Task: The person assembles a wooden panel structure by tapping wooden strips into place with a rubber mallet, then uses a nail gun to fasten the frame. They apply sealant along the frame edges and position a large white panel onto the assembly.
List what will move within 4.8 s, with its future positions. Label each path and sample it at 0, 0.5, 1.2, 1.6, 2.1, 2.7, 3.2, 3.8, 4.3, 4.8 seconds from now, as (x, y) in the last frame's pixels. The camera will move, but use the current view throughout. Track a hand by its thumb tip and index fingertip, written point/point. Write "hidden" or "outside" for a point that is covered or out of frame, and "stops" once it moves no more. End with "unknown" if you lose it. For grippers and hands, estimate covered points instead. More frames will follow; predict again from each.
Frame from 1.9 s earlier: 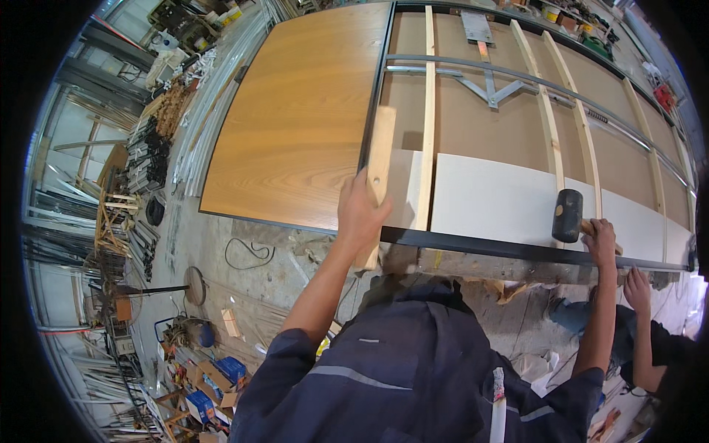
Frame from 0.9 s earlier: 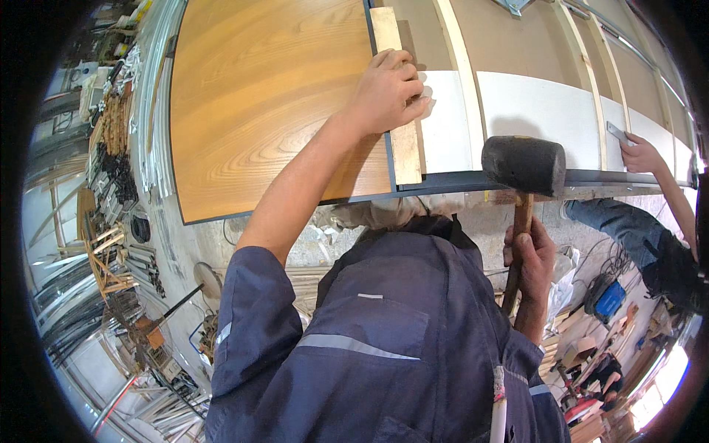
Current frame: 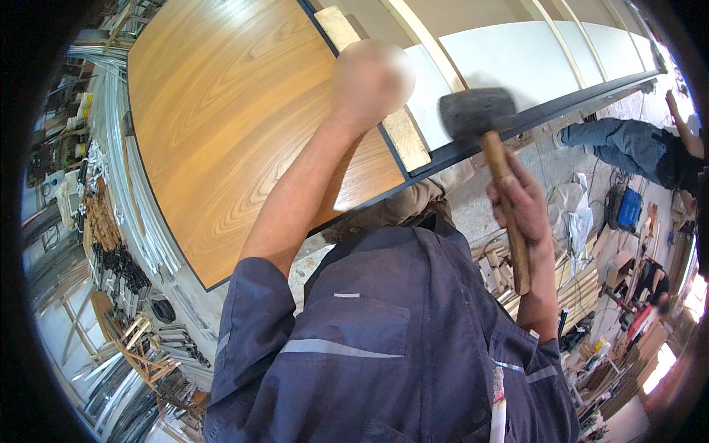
black rubber mallet with wooden handle: (493, 150) (505, 150) (516, 142) (496, 149) (469, 162) (490, 152) (486, 115) outside outside outside
short pale wooden block: (374, 86) (377, 86) (374, 85) (374, 89) (373, 89) (391, 76) (353, 40) (324, 15) outside outside
left hand: (400, 77)/(393, 74) (396, 75)/(388, 72) (393, 76)/(388, 73) (395, 80)/(389, 76) (399, 82)/(393, 80) (416, 88)/(403, 80) (372, 43)/(344, 19) (344, 19)/(304, 4) outside outside
right hand: (504, 177)/(502, 151) (504, 175)/(510, 149) (512, 175)/(514, 145) (499, 178)/(503, 150) (478, 195)/(478, 163) (497, 181)/(500, 151) (493, 145)/(498, 115) (383, 5)/outside outside outside

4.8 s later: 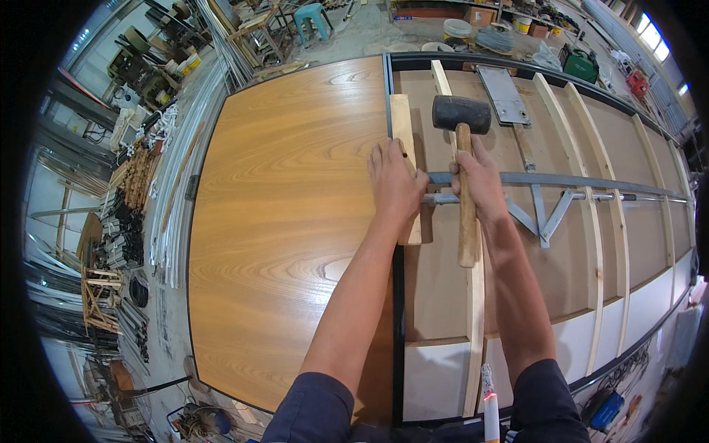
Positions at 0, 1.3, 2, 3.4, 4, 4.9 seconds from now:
black rubber mallet with wooden handle: (463, 144) (442, 84) (433, 79) (425, 65) (428, 72) (438, 94)
short pale wooden block: (407, 164) (406, 113) (409, 111) (415, 116) (410, 116) (406, 105)
left hand: (418, 173)/(397, 142) (415, 105)/(393, 92) (416, 106)/(393, 90) (421, 114)/(400, 95) (421, 119)/(399, 104) (416, 106)/(395, 91)
right hand: (455, 159)/(458, 138) (436, 89)/(435, 87) (426, 83)/(428, 76) (411, 52)/(416, 51) (416, 61)/(414, 63) (445, 112)/(442, 116)

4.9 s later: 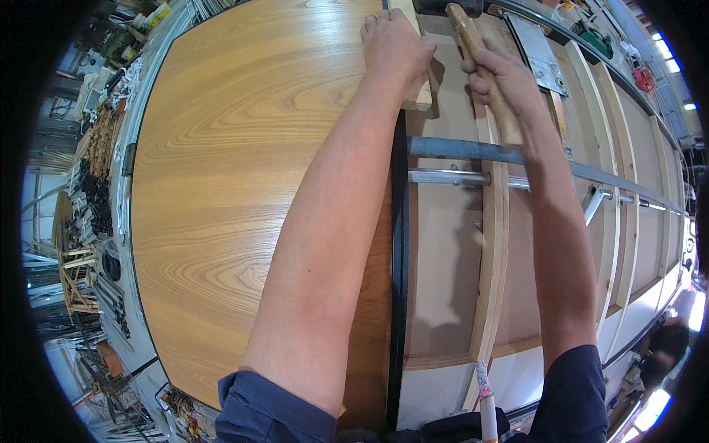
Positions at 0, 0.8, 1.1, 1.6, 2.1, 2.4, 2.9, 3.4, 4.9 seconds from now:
black rubber mallet with wooden handle: (465, 30) (494, 57) (488, 78) (500, 97) (487, 175) (484, 242) (466, 349) (453, 380) (442, 425)
short pale wooden block: (411, 40) (407, 54) (406, 50) (411, 78) (408, 130) (409, 188) (412, 306) (407, 339) (398, 370)
left hand: (426, 42)/(397, 20) (421, 67)/(396, 40) (423, 76)/(396, 49) (429, 109)/(404, 70) (427, 182)/(400, 131) (427, 239)/(402, 190) (423, 334)/(408, 299) (441, 309)/(450, 282) (429, 354)/(442, 333)
right hand: (473, 56)/(466, 60) (496, 100)/(488, 83) (493, 138)/(497, 108) (495, 163)/(496, 123) (485, 268)/(497, 211) (475, 324)/(492, 269) (451, 407)/(471, 361) (430, 428)/(454, 393) outside/(445, 441)

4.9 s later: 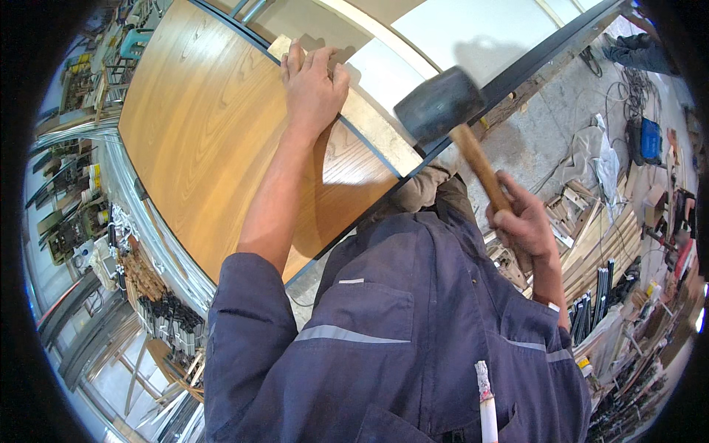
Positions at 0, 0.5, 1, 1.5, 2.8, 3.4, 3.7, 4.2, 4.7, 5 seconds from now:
black rubber mallet with wooden handle: (466, 143) (486, 111) (523, 100) (532, 98) (498, 116) (478, 73) (493, 66) (453, 45) (375, 33) (352, 42)
short pale wooden block: (348, 105) (347, 102) (347, 102) (346, 104) (344, 105) (328, 90) (287, 65) (265, 54) (279, 53) (275, 49)
left hand: (340, 67)/(335, 50) (339, 68)/(334, 51) (338, 68)/(335, 53) (340, 68)/(335, 53) (335, 77)/(304, 54) (329, 68)/(291, 51) (279, 36)/(248, 28) (263, 24)/(234, 20) (276, 33)/(246, 25) (271, 28)/(242, 20)
right hand: (498, 214)/(500, 170) (517, 198)/(511, 154) (541, 174)/(538, 141) (539, 178)/(538, 145) (518, 189)/(516, 152) (515, 141)/(506, 105) (524, 136)/(515, 97) (493, 108)/(484, 77) (412, 88)/(408, 60) (396, 87)/(391, 62)

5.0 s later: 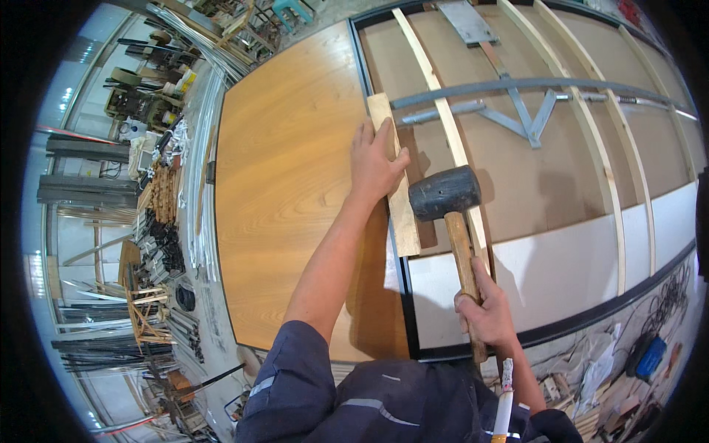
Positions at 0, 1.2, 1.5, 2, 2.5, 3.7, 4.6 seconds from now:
black rubber mallet with wooden handle: (456, 227) (437, 53) (401, 43) (423, 28) (403, 42) (400, 35) (497, 171)
short pale wooden block: (395, 174) (376, 78) (376, 77) (376, 73) (372, 64) (369, 47) (379, 131)
left hand: (404, 151)/(386, 119) (381, 60)/(356, 53) (383, 59)/(358, 53) (381, 55)/(357, 49) (388, 84)/(366, 63) (388, 62)/(368, 44) (413, 169)/(383, 141)
right hand: (458, 299)/(472, 263) (442, 97)/(448, 71) (406, 65)/(412, 46) (413, 51)/(426, 34) (406, 65)/(414, 47) (405, 55)/(411, 38) (512, 251)/(526, 204)

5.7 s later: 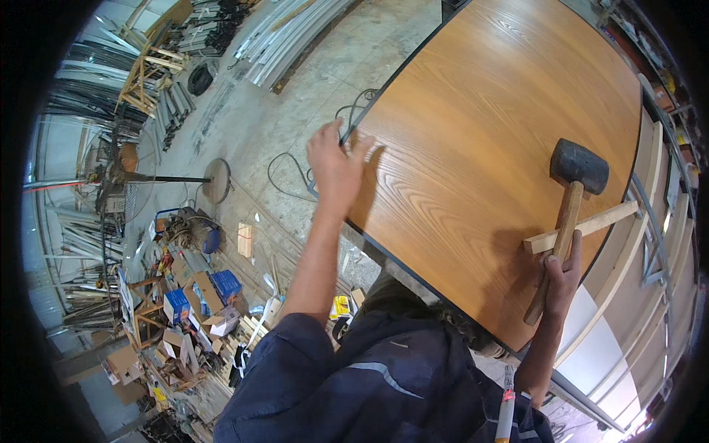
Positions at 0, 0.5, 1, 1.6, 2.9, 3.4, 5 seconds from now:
black rubber mallet with wooden handle: (574, 200) (554, 180) (535, 165) stops
left hand: (374, 140)/(348, 124) (355, 120)/(347, 130) (352, 115)/(346, 121) (313, 266)/(313, 270) (313, 290)/(317, 294) (351, 298)/(351, 301) (357, 291)/(356, 291)
right hand: (553, 256)/(574, 229) (523, 238)/(550, 214) (517, 245)/(533, 227) (588, 306)/(597, 296) (596, 285)/(592, 286) (602, 291)/(606, 286) (607, 300)/(612, 298)

